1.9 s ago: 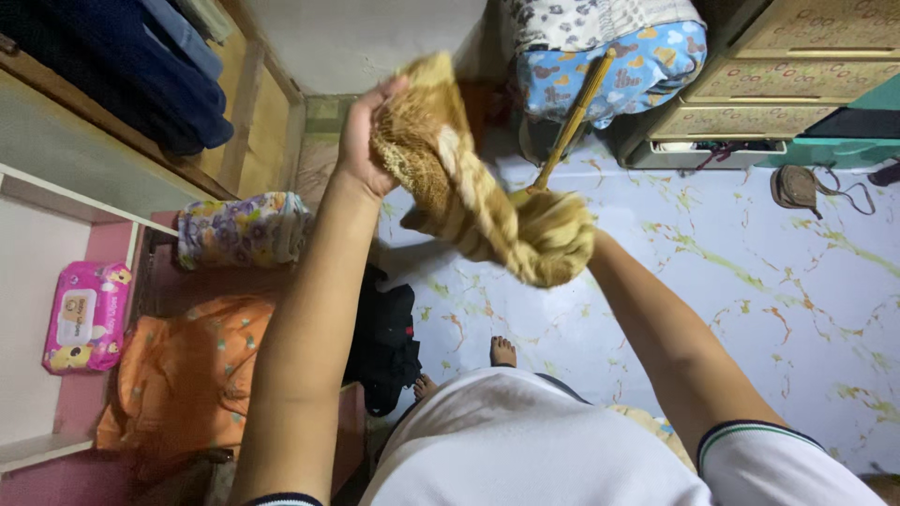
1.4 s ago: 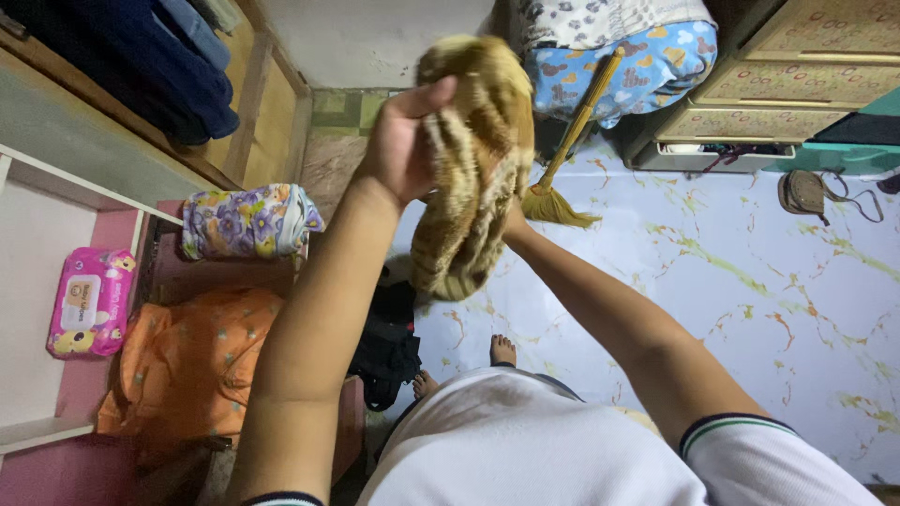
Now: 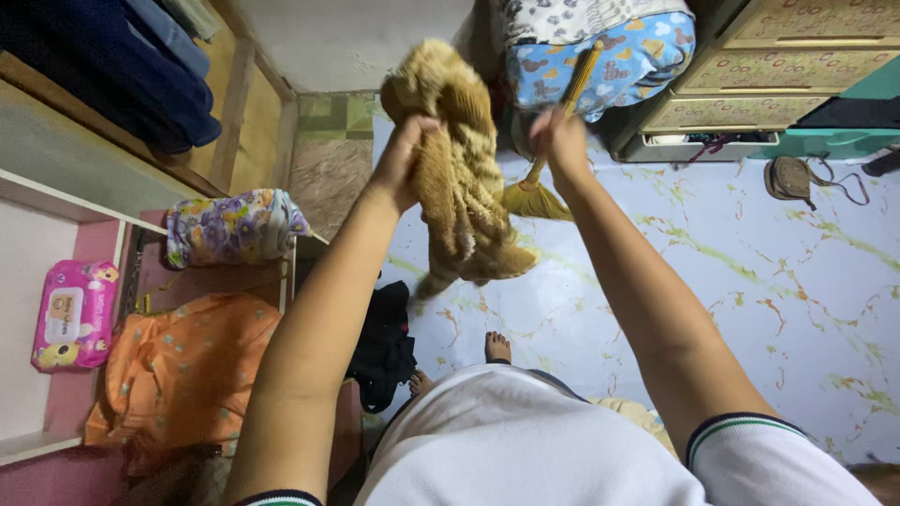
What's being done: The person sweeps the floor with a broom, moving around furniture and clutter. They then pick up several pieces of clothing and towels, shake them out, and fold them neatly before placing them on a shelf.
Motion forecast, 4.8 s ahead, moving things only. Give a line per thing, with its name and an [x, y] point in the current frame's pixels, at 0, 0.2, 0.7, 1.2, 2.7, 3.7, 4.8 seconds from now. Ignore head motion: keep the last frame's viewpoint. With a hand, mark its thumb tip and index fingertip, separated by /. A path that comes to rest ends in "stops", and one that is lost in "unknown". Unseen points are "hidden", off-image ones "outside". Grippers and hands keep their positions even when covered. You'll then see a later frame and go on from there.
yellow-brown striped towel: [461, 176] [469, 145] [443, 145] [434, 139] [496, 154] [517, 218] [514, 225]
left hand: [437, 121]/[458, 123] [429, 87]/[463, 86] [361, 70]/[411, 48] [344, 93]/[382, 67] [348, 128]/[387, 120] [407, 178]/[423, 169] [439, 163]/[454, 158]
right hand: [540, 129]/[530, 138] [503, 211]/[492, 213] [471, 193]/[451, 204] [578, 118]/[566, 87] [637, 35]/[600, 29] [672, 46]/[644, 34] [676, 64]/[664, 64]

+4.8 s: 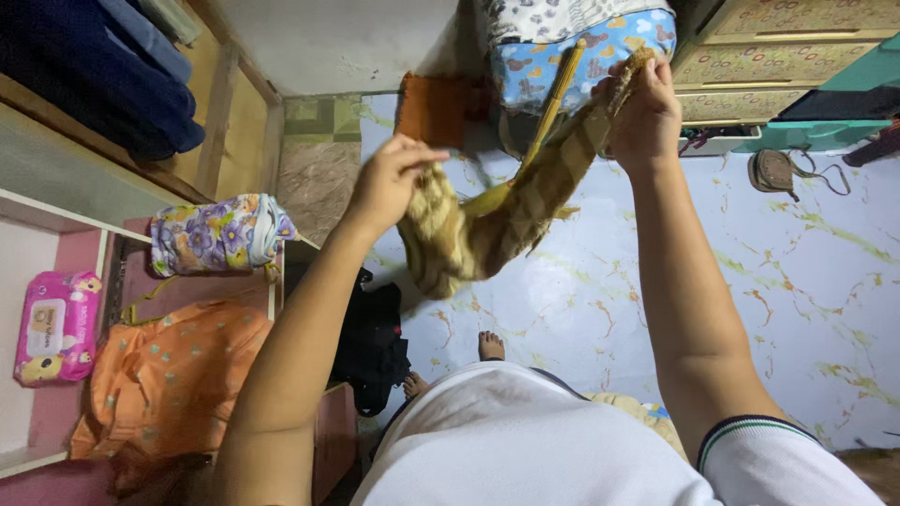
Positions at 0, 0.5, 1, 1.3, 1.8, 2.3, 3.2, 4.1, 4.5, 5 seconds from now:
yellow-brown striped towel: [499, 225] [496, 241] [486, 225] [493, 212] [501, 199] [512, 194] [481, 168] [483, 201] [488, 151] [496, 168]
left hand: [422, 165]/[437, 160] [428, 118]/[430, 121] [474, 122]/[495, 111] [480, 190]/[470, 161] [483, 229]/[488, 199] [411, 219]/[403, 207] [317, 113]/[338, 93] [496, 101]/[502, 54] [493, 192]/[484, 159] [465, 146]/[473, 136]
right hand: [651, 62]/[641, 62] [603, 117]/[597, 127] [511, 140]/[503, 134] [499, 146]/[497, 145] [528, 130]/[525, 127] [658, 64]/[655, 65] [597, 170]/[620, 174] [505, 115]/[545, 96] [509, 84]/[572, 46] [536, 117]/[552, 59]

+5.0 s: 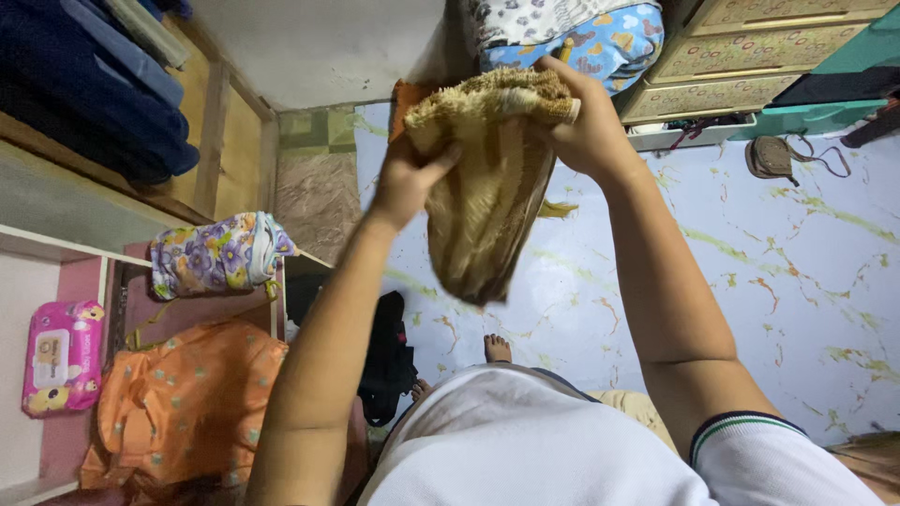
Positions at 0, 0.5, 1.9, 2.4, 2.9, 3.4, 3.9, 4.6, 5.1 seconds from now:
yellow-brown striped towel: [485, 176] [466, 186] [480, 253] [493, 244] [449, 193] [434, 236] [447, 223] [374, 214] [257, 223]
left hand: [453, 156]/[461, 145] [450, 201]/[482, 215] [463, 180]/[489, 198] [445, 164]/[444, 162] [434, 187]/[474, 184] [413, 218]/[457, 207] [402, 216]/[449, 210] [313, 245]/[339, 240] [212, 263]/[184, 258]
right hand: [522, 123]/[535, 64] [483, 104]/[494, 73] [502, 251]/[457, 192] [499, 198]/[493, 201] [465, 166]/[451, 175] [443, 200]/[431, 209] [501, 171]/[492, 171] [432, 180]/[422, 187] [312, 194]/[297, 200]

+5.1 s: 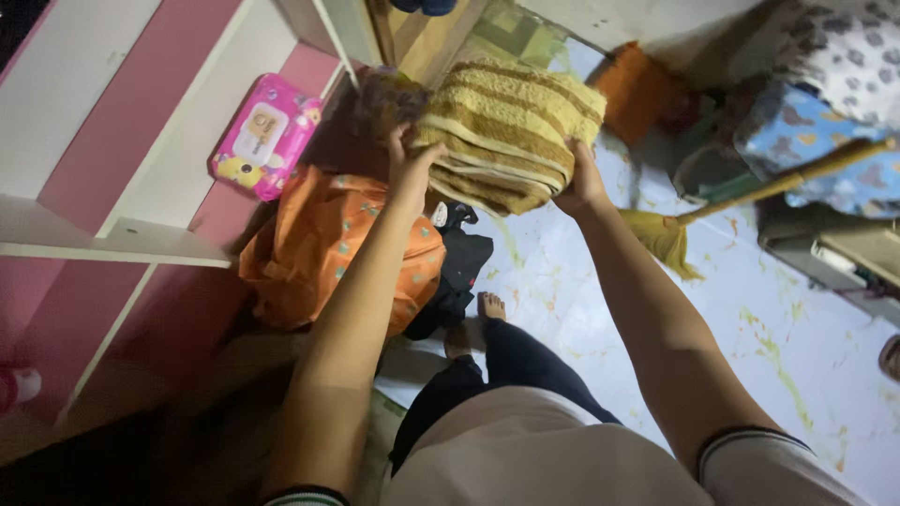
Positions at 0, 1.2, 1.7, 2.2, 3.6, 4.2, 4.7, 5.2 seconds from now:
yellow-brown striped towel: [506, 134] [431, 123] stops
orange patterned backpack: [330, 246] [330, 246] [356, 249] [391, 256] [614, 312] [602, 317] [639, 319] [616, 299]
left hand: [441, 143]/[413, 118] [389, 191]/[381, 168] [320, 255]/[284, 256] [381, 290]/[371, 275] [549, 244]/[533, 224] [572, 251]/[557, 241] [602, 261]/[609, 240] [581, 280]/[577, 277]
right hand: [568, 138]/[542, 130] [413, 213]/[411, 186] [423, 246]/[412, 231] [447, 225]/[445, 193] [689, 214]/[738, 194] [598, 261]/[622, 265] [648, 255]/[655, 247] [728, 183]/[720, 195]

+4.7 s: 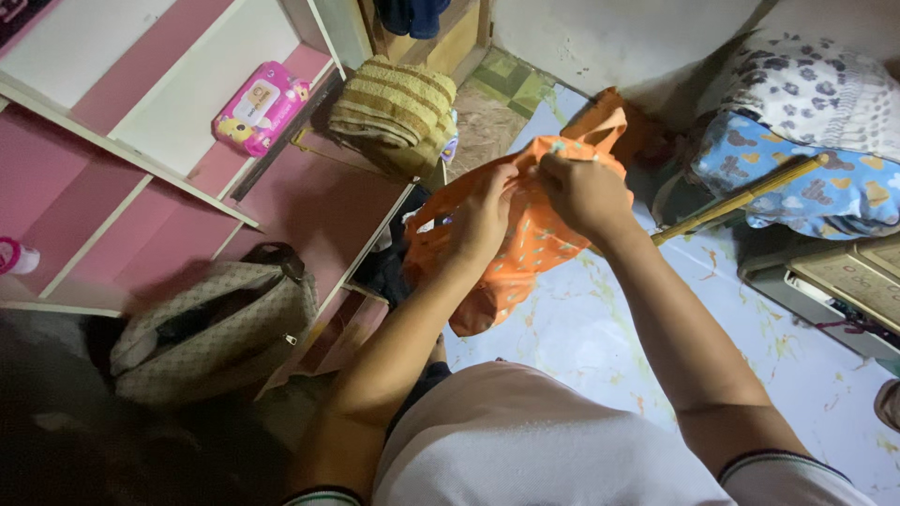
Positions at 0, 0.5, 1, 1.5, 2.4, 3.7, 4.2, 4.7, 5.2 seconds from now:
orange patterned backpack: [523, 225] [512, 216] [516, 201] [510, 222] [570, 195] [318, 126] [274, 115] [295, 123] hidden
straw broom: [710, 214] [710, 214] [710, 214] [710, 214] [710, 214] [710, 214] [710, 214] [710, 214] [688, 229]
left hand: [508, 192]/[509, 170] [478, 192]/[476, 191] [485, 197]/[473, 174] [508, 168]/[510, 161] [603, 136]/[608, 128] [231, 163]/[235, 170] [365, 143]/[336, 113] [594, 156]/[609, 141] [691, 163]/[693, 150]
right hand: [537, 178]/[547, 177] [622, 142]/[619, 155] [552, 146]/[543, 161] [585, 168]/[584, 188] [599, 207]/[625, 177] [397, 104]/[400, 105] [391, 107]/[389, 104] [682, 134]/[684, 128] [785, 175]/[789, 172]

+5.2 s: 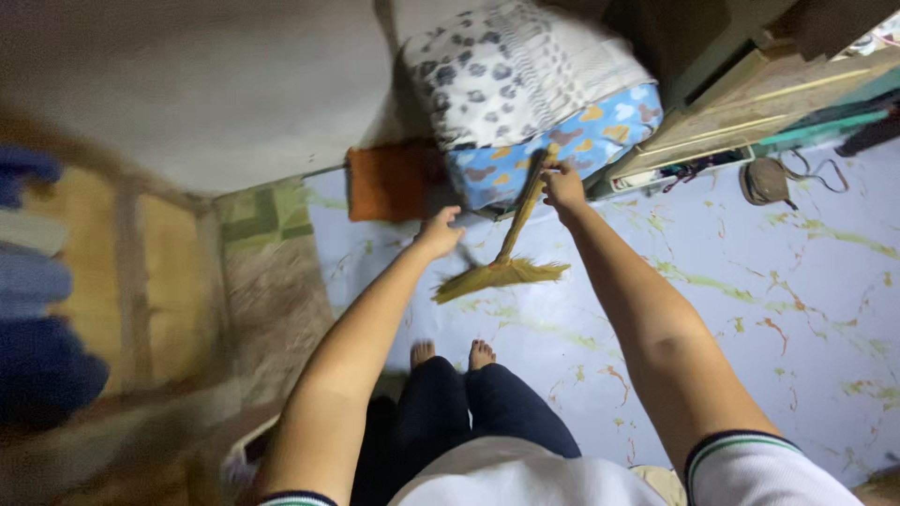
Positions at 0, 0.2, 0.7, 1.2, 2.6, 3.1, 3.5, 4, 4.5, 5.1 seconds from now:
straw broom: [517, 225] [520, 227] [520, 232] [537, 242] [715, 293] [685, 215] [663, 195] [689, 204] [689, 232] [689, 232]
bundle of leopard-print and blue blankets: [532, 112] [532, 112] [527, 120] [527, 99] [593, 314] [630, 287] [634, 257] [633, 236] [629, 241] [671, 254]
left hand: [465, 230]/[457, 210] [474, 189]/[464, 170] [477, 142]/[461, 158] [499, 79]/[508, 86] [627, 349]/[630, 336] [654, 316]/[651, 303] [652, 278]/[654, 270] [659, 268]/[670, 257] [660, 244]/[663, 233] [709, 268]/[715, 260]
right hand: [542, 176]/[543, 168] [546, 161]/[553, 148] [535, 165]/[555, 155] [568, 193]/[583, 192] [825, 255]/[859, 254] [740, 186]/[763, 182] [706, 152]/[730, 151] [691, 121]/[712, 111] [677, 177]/[695, 171] [705, 319]/[690, 333]

